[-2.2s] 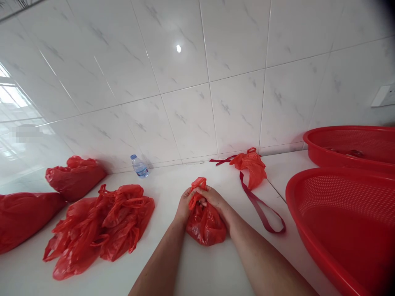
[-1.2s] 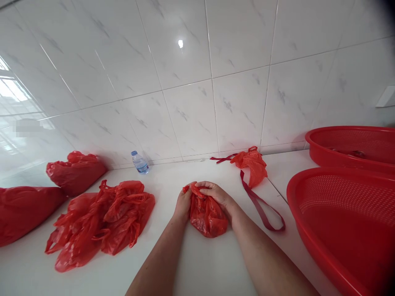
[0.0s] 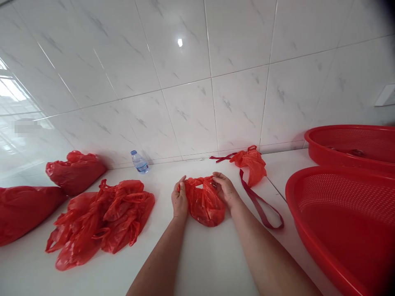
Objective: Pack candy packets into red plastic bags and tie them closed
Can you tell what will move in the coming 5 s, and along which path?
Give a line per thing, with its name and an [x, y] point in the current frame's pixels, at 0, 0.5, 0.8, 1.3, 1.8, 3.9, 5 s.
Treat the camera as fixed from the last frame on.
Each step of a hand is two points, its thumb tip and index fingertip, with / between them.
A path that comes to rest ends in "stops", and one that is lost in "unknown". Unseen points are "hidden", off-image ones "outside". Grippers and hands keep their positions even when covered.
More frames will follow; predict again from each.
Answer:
small red plastic bag of candy: [206, 204] [201, 194] [200, 196] [201, 201] [186, 194] hidden [192, 195]
left hand: [183, 182]/[186, 178] [170, 183]/[175, 191] [172, 183]/[177, 188] [205, 199]/[200, 188] [182, 184]/[184, 186] unknown
right hand: [213, 178]/[215, 174] [222, 174]/[227, 172] [221, 174]/[221, 174] [203, 185]/[203, 189] [206, 181]/[205, 186] [205, 185]/[205, 186] [205, 186]/[204, 186]

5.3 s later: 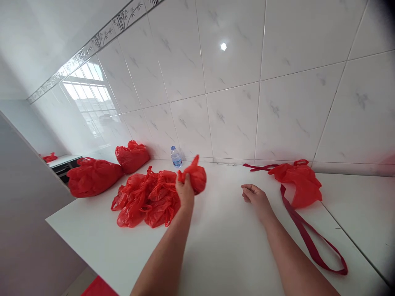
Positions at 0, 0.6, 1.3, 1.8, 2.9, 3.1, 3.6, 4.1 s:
small red plastic bag of candy: [194, 178] [149, 198] [147, 193] stops
crumpled empty red plastic bag: [300, 183] [300, 183] [300, 183] [290, 179] [211, 184] [213, 182] [229, 200] [227, 217]
dark red ribbon: [301, 224] [301, 224] [301, 224] [301, 224] [265, 169] [264, 164] [263, 168] [263, 168]
left hand: [187, 173]/[188, 173] [158, 195]/[152, 189] [172, 191]/[163, 182] [237, 210]/[234, 197] [214, 195]/[215, 193] [216, 196]/[216, 192] [228, 206]/[233, 194] [231, 215]/[239, 213]
right hand: [244, 188]/[242, 188] [243, 190]/[241, 189] [247, 193]/[243, 190] [269, 194]/[274, 181] [274, 179]/[270, 178] [270, 171]/[276, 159] [258, 188]/[253, 194] [244, 228]/[255, 202]

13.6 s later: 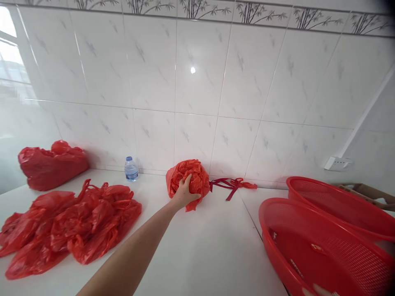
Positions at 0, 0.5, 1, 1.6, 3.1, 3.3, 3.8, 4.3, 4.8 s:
red plastic colander with candy packets: hidden hidden [289, 244] [279, 224] stops
empty red plastic bag with handles: hidden hidden hidden hidden hidden [202, 199] [197, 217] [200, 253] [199, 238]
left hand: [199, 195]/[190, 174] [188, 207]/[174, 185] [196, 210]/[182, 188] [188, 218]/[191, 200] [182, 212]/[188, 200] [182, 212]/[188, 199] [172, 218]/[178, 214] [194, 257]/[201, 237] [164, 221]/[163, 228]

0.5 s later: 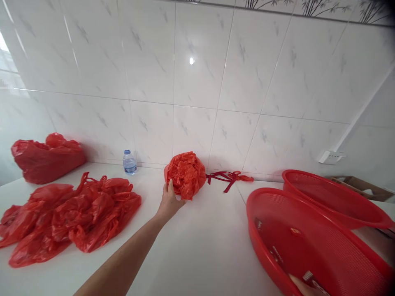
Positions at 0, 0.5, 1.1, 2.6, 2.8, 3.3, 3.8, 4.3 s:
red plastic colander with candy packets: hidden [282, 231] [273, 214] stops
empty red plastic bag with handles: hidden hidden hidden hidden [200, 191] [196, 208] [199, 241] [197, 227]
left hand: [187, 199]/[173, 179] [194, 202]/[181, 181] [187, 209]/[190, 192] [181, 204]/[187, 193] [181, 204]/[187, 191] [172, 210]/[177, 206] [193, 245]/[200, 226] [163, 212]/[163, 219]

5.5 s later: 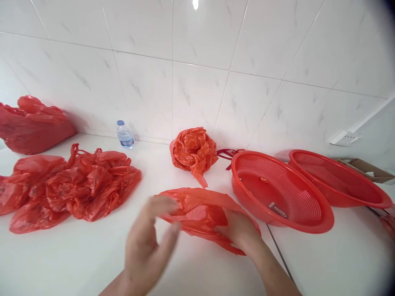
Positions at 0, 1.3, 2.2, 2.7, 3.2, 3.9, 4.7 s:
red bag stuffed with plastic bags: [193, 150] [193, 150] [186, 151] [183, 152] [182, 149] stops
empty red plastic bag with handles: [207, 214] [208, 205] [201, 209] [197, 208] [199, 201] stops
left hand: [183, 223]/[183, 213] [175, 206]/[188, 194] [176, 209]/[187, 199] [176, 212]/[187, 199] [176, 203]/[183, 188] [174, 194]/[166, 177] [171, 189]/[169, 185]
right hand: [219, 226]/[215, 213] [198, 198]/[190, 189] unknown

